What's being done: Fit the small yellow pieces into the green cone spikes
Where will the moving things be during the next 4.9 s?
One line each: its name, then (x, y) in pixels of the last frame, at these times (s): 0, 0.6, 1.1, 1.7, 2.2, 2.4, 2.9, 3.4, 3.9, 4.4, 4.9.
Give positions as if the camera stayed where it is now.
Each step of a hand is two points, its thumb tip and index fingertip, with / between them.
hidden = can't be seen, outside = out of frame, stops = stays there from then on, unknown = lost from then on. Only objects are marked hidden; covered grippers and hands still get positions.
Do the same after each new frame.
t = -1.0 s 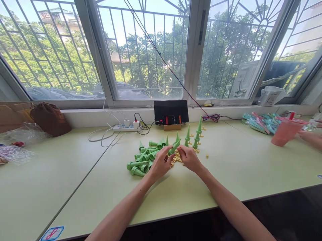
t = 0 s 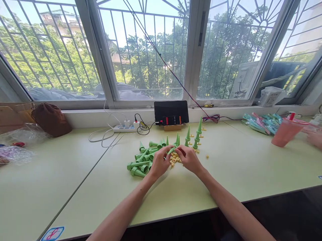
left hand: (172, 153)/(174, 147) (174, 151)/(169, 149) (175, 154)/(171, 146) (174, 152)/(171, 145) (174, 151)/(171, 146) (171, 148)/(170, 151) (168, 145)/(168, 161) (170, 146)/(170, 162) (174, 151)/(172, 164) (175, 153)/(175, 161) (176, 155)/(172, 165)
right hand: (176, 149)/(176, 154) (176, 150)/(175, 149) (178, 149)/(181, 157) (177, 149)/(178, 156) (178, 149)/(177, 154) (179, 147)/(178, 152) (176, 150)/(174, 154) (177, 150)/(175, 155) (178, 149)/(179, 156) (179, 148)/(181, 155) (179, 147)/(183, 155)

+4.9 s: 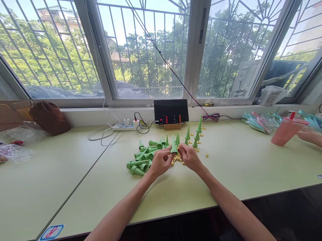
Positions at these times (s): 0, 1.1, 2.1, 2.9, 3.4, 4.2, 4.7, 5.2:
green cone spike: (174, 146) (173, 145) (173, 149) (174, 151) (175, 153) (175, 147) (177, 145) (175, 150)
left hand: (176, 153)/(171, 164) (176, 153)/(178, 149) (172, 147)/(171, 161) (174, 150)/(171, 159) (176, 152)/(174, 154) (175, 153)/(176, 149) (171, 146)/(173, 158) (172, 147)/(174, 161)

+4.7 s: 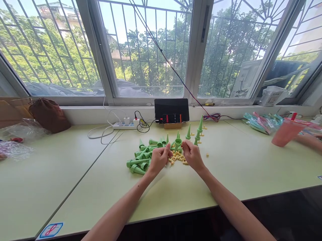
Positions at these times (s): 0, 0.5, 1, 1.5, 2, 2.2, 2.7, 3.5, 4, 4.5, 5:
green cone spike: (177, 144) (175, 150) (174, 147) (177, 147) (177, 153) (177, 156) (176, 150) (177, 154) (177, 151) (178, 150) (179, 156)
left hand: (171, 145)/(173, 157) (172, 146)/(174, 160) (177, 154)/(176, 157) (172, 145)/(174, 159) (177, 150)/(176, 160) (178, 154)/(175, 159) (175, 153)/(178, 150) (177, 149)/(176, 160) (176, 154)/(180, 152) (176, 147)/(179, 159) (179, 153)/(177, 158)
right hand: (183, 143)/(184, 150) (179, 147)/(183, 154) stops

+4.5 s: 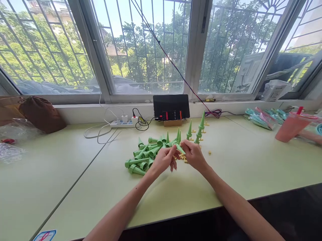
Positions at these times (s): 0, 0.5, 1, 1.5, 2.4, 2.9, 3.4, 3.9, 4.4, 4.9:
green cone spike: (179, 148) (180, 155) (177, 149) (176, 148) (175, 144) stops
left hand: (176, 145)/(180, 158) (180, 151)/(177, 156) (174, 152)/(180, 145) (176, 143)/(177, 156) (179, 152)/(180, 150) (178, 152)/(181, 150) (179, 153)/(177, 154) stops
right hand: (183, 143)/(185, 151) (180, 144)/(185, 152) (179, 144)/(183, 154) (180, 145)/(183, 153) (179, 146)/(185, 154) (176, 152)/(183, 156) (177, 153)/(183, 159) (177, 153)/(181, 159) stops

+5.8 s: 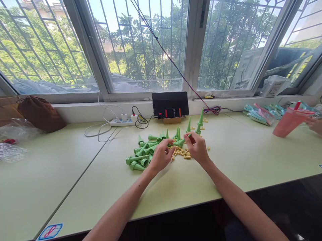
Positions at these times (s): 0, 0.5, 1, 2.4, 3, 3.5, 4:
green cone spike: (180, 143) (187, 141) (186, 142) (186, 144) hidden hidden hidden
left hand: (175, 148)/(175, 144) (176, 150)/(178, 151) (177, 151)/(179, 153) (172, 147)/(174, 146) (172, 159)/(176, 159) (173, 150)/(176, 146) (174, 150)/(178, 144)
right hand: (185, 136)/(185, 140) (189, 134)/(190, 138) (188, 137)/(187, 140) (187, 137)/(189, 140) (184, 138)/(185, 144) (178, 145)/(177, 148) (177, 146)/(180, 152)

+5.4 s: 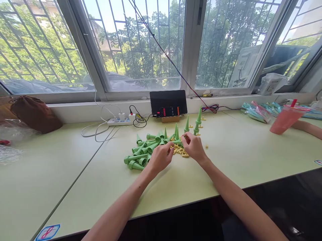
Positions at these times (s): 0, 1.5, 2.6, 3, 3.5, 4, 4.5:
green cone spike: hidden (170, 146) (164, 137) stops
left hand: (173, 148)/(175, 149) (172, 148)/(172, 147) (173, 140)/(170, 142) (174, 141)/(170, 143) (175, 143)/(173, 145) stops
right hand: (183, 137)/(182, 140) (174, 148)/(175, 150) (180, 136)/(179, 139) (178, 138)/(177, 141) (176, 140)/(175, 144) (175, 141)/(174, 144) (174, 142)/(173, 144)

